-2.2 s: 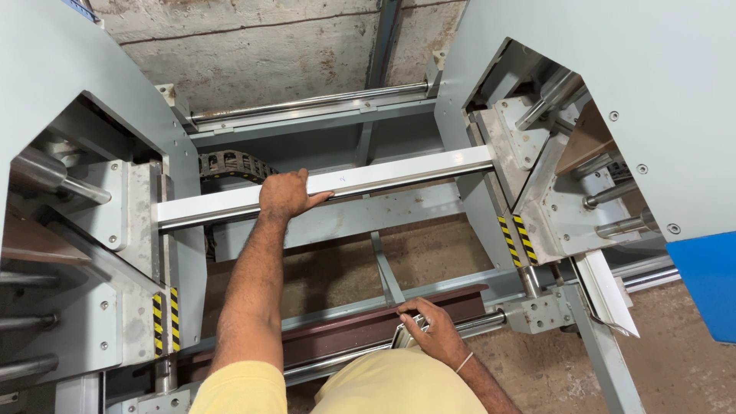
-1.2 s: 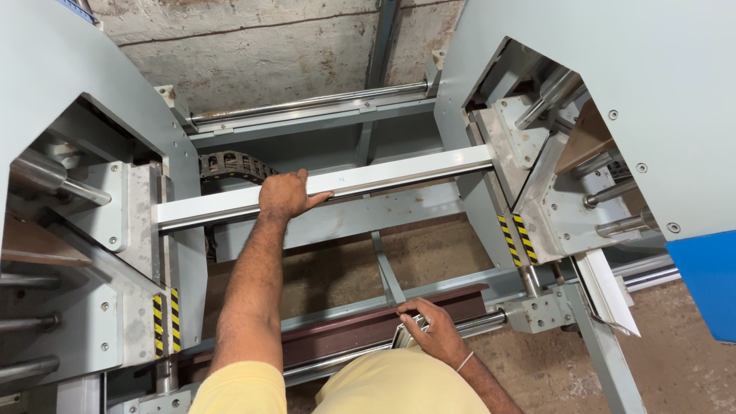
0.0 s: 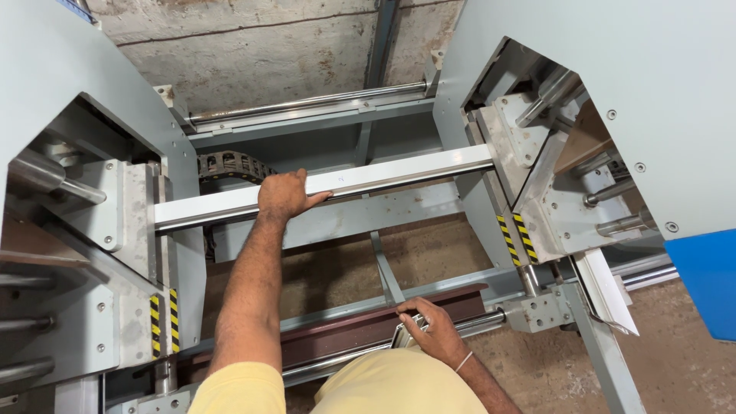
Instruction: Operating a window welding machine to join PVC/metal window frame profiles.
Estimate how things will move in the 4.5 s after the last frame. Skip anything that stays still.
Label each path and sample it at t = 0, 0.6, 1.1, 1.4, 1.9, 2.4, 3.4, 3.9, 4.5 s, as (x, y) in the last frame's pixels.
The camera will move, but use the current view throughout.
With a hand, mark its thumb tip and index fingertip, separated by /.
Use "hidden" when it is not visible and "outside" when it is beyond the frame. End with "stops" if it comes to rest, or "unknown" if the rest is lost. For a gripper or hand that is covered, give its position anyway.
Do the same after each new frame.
U-shaped white PVC window frame: (327, 183) (328, 180) (321, 183) (314, 202) (346, 309) (356, 410) (377, 397) stops
straight white PVC profile: (406, 332) (409, 327) (401, 335) (401, 354) (404, 391) outside (411, 401) (382, 296) (335, 152)
left hand: (331, 197)/(296, 183) (348, 204)/(328, 172) (339, 202)/(332, 176) (342, 216)/(335, 187) (361, 335)/(355, 306) outside/(371, 411) (339, 373)/(359, 351) (290, 298)/(299, 288) outside
right hand: (401, 318)/(400, 310) (396, 345)/(408, 302) (389, 357)/(396, 340) (393, 369)/(399, 351) (396, 413)/(398, 394) outside outside (422, 319)/(420, 289) (377, 151)/(377, 132)

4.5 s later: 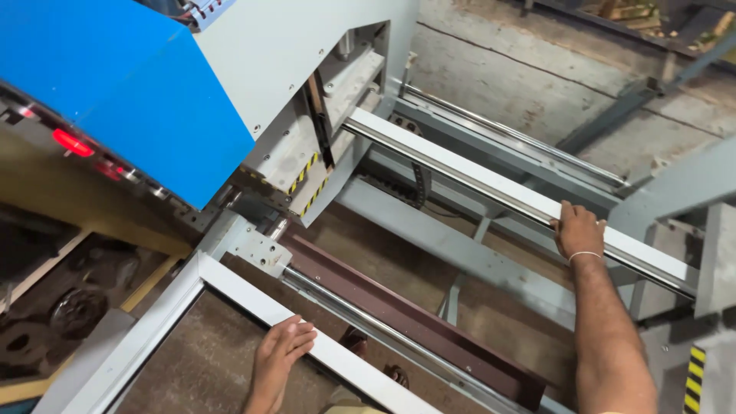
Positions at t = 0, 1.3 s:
left hand: (293, 325)/(302, 317) (211, 208)/(138, 203)
right hand: (549, 222)/(562, 209) (547, 208)/(557, 198)

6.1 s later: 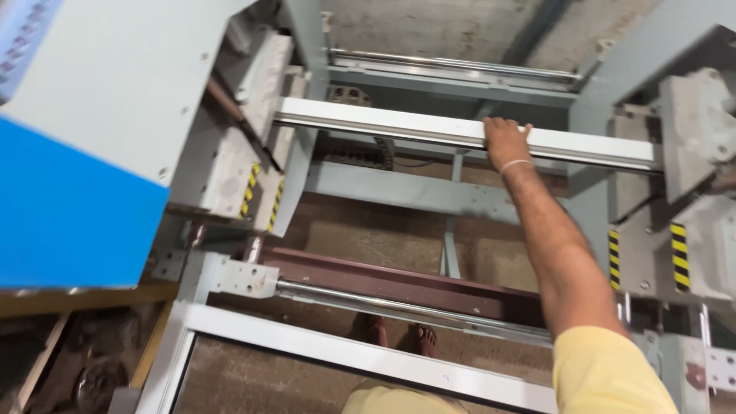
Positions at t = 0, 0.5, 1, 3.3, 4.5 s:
U-shaped white PVC window frame: (403, 367) (403, 367) (474, 394) outside (434, 385)
right hand: (488, 140)/(487, 124) (486, 138)/(482, 123) (486, 254)/(498, 235) outside outside/(634, 405)

